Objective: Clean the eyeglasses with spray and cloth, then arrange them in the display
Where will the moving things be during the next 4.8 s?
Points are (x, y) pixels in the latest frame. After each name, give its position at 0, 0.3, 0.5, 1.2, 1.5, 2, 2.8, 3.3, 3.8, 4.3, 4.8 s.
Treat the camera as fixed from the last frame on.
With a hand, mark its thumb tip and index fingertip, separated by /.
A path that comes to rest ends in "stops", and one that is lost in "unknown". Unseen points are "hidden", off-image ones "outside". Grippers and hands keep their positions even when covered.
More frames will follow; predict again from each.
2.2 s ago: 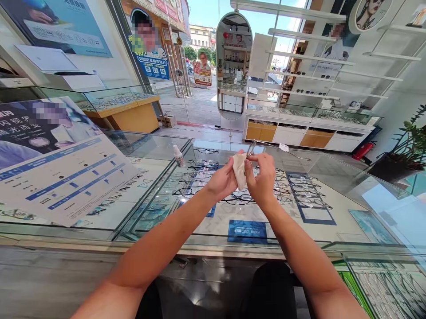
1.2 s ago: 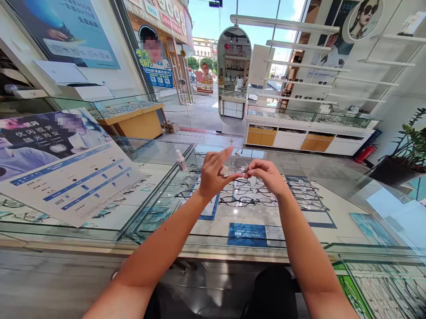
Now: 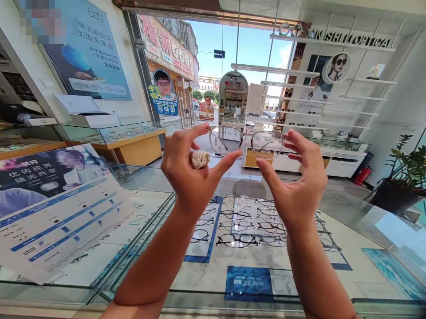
beige cleaning cloth: (200, 159) (197, 157) (202, 156) (207, 155) (208, 154) (210, 155) (214, 157) (213, 155) (210, 152) stops
left hand: (238, 156)/(211, 128) (237, 153)/(211, 128) (239, 154)/(218, 127) (239, 152)/(224, 131) (238, 151)/(225, 131) (240, 151)/(226, 134) (242, 155)/(227, 135) (241, 153)/(225, 135) (240, 151)/(225, 136) stops
right hand: (262, 162)/(286, 131) (260, 162)/(281, 132) (261, 160)/(278, 134) (263, 156)/(275, 132) (263, 156)/(275, 133) (262, 157)/(272, 140) (259, 157)/(266, 144) (261, 156)/(267, 143) (262, 154)/(273, 133) stops

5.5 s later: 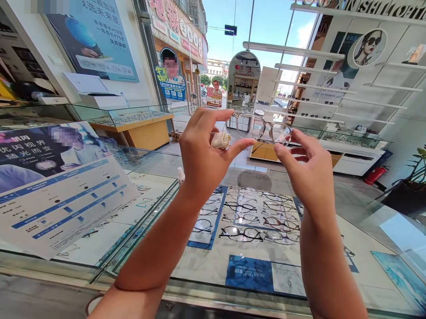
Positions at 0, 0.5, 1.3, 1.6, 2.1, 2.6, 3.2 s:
beige cleaning cloth: (221, 140) (222, 136) (224, 145) (224, 145) (224, 144) (220, 146) (239, 173)
left hand: (259, 137)/(234, 116) (253, 137)/(237, 111) (257, 143)/(227, 109) (255, 145)/(227, 105) (262, 143)/(231, 110) (254, 139)/(226, 109) (256, 126)/(266, 145)
right hand: (275, 146)/(284, 128) (279, 142)/(305, 116) (305, 134)/(298, 120) (311, 129)/(300, 124) (311, 133)/(299, 123) (309, 136)/(293, 130) (264, 147)/(262, 145)

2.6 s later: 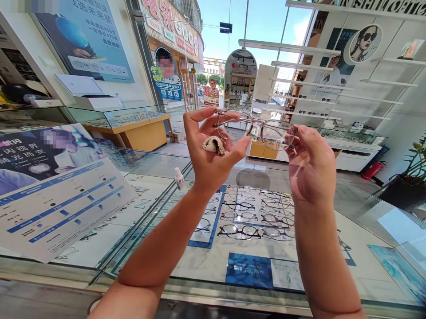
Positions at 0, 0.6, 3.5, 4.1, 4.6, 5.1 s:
black-framed eyeglasses: hidden hidden (201, 163) (254, 195) (267, 190) (258, 189)
beige cleaning cloth: (214, 145) (234, 172) hidden hidden (249, 213) (236, 206)
left hand: (248, 137)/(219, 108) (250, 125)/(261, 143) unknown
right hand: (303, 133)/(287, 128) (258, 145)/(257, 143) (210, 168)/(210, 169) (251, 198)/(253, 195) (265, 188)/(266, 186) (262, 194)/(254, 188)

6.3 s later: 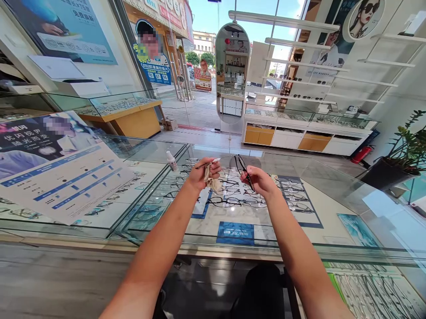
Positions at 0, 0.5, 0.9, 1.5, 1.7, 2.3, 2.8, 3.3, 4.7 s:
black-framed eyeglasses: (244, 172) (249, 164) (259, 159) (261, 158) (261, 158) (264, 157) (251, 164) (234, 173) (241, 167)
beige cleaning cloth: (213, 179) (226, 177) (221, 171) (179, 172) (181, 172) (201, 176) (219, 183) (214, 181) hidden
small white spray bottle: (172, 161) (172, 161) (172, 161) (172, 161) (170, 158) (204, 156) (217, 164) (218, 168) (227, 175)
left hand: (215, 159)/(211, 164) (237, 176)/(240, 170) (233, 171)/(235, 166) (179, 153)/(171, 153) (180, 157)/(175, 157) (207, 153)/(211, 153) (227, 164)/(225, 165) (220, 158)/(221, 175) (234, 174)/(224, 181)
right hand: (246, 171)/(250, 175) (251, 164)/(251, 167) (260, 157)/(260, 160) (262, 157)/(262, 159) (261, 157)/(261, 160) (265, 159)/(265, 160) (249, 163)/(253, 166) (233, 174)/(238, 176) (241, 166)/(243, 171)

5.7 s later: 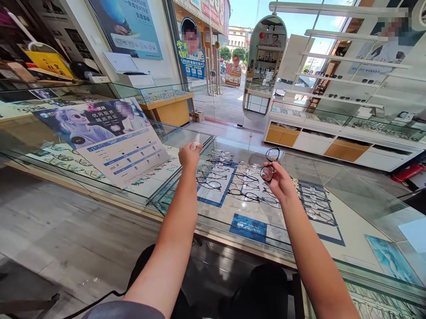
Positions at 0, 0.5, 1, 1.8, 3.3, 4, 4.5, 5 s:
black-framed eyeglasses: (270, 164) (270, 164) (269, 163) (268, 164) (288, 158) (289, 158) (271, 162) (270, 162)
beige cleaning cloth: hidden hidden (243, 166) (252, 172) (263, 168) (263, 170) (256, 170) (259, 177)
small white spray bottle: (196, 143) (196, 147) (202, 150) stops
left hand: (202, 146)/(196, 147) (203, 146)/(192, 146) (245, 155)/(239, 153) (253, 157)/(253, 161) (258, 162)/(252, 157) (257, 171)/(248, 172) (262, 165)/(251, 167) (267, 170)/(256, 163)
right hand: (272, 162)/(272, 166) (271, 163)/(271, 166) (270, 162)/(272, 167) (269, 164)/(269, 167) (288, 158)/(289, 162) (289, 157)/(290, 162) (271, 161)/(273, 166) (270, 162)/(272, 167)

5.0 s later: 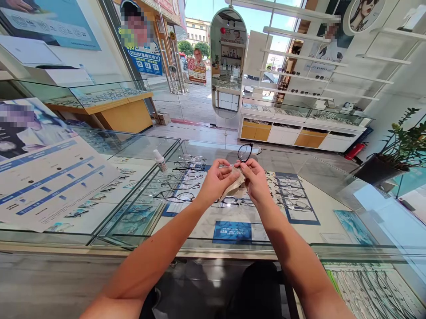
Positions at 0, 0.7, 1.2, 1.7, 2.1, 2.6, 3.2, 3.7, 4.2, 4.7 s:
black-framed eyeglasses: (242, 163) (242, 163) (239, 165) (238, 164) (243, 162) (227, 175) (227, 176) (229, 177) (229, 178) (224, 182)
beige cleaning cloth: (234, 182) (237, 180) (235, 182) (232, 180) (236, 182) (222, 167) (224, 173) (225, 171) (224, 174) (219, 173)
left hand: (240, 173)/(229, 166) (244, 177)/(244, 172) (235, 166)/(237, 170) (239, 170)/(237, 170) (230, 163)/(236, 174) (213, 149)/(224, 159) (234, 173)/(228, 168) (231, 174)/(228, 166) (225, 166)/(226, 171) (226, 162)/(221, 171)
right hand: (242, 164)/(245, 168) (242, 164)/(244, 168) (238, 167)/(241, 170) (237, 166)/(239, 172) (246, 162)/(244, 166) (228, 174)/(231, 177) (228, 177)/(226, 177) (231, 174)/(230, 179) (231, 176)/(229, 180) (225, 181)/(221, 183)

